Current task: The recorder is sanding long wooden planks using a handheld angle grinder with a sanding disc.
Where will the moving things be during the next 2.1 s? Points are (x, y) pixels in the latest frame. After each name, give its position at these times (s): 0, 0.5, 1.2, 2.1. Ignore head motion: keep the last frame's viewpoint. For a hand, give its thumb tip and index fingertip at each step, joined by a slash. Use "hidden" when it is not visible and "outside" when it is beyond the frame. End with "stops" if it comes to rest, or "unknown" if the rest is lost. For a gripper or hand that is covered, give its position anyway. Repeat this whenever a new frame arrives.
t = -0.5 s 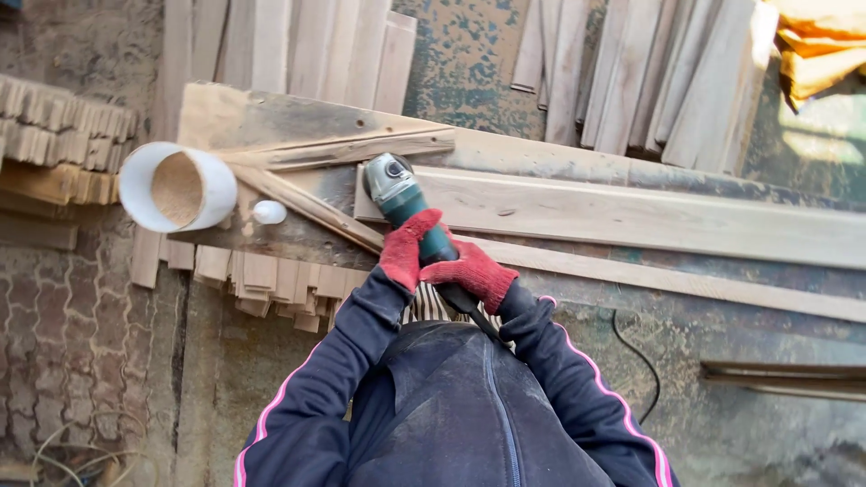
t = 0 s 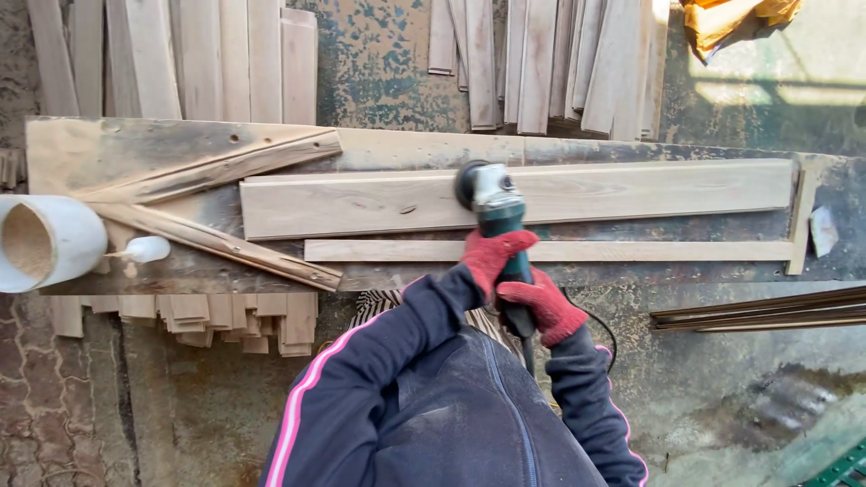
teal angle grinder: (502, 225) (516, 236) (382, 245) (345, 235)
left hand: (529, 241)/(510, 228) (542, 255)/(523, 240) (417, 253)/(409, 246) (370, 233)/(379, 240)
right hand: (496, 296)/(502, 287) (503, 311)/(508, 301) (386, 319)/(399, 299) (368, 309)/(374, 277)

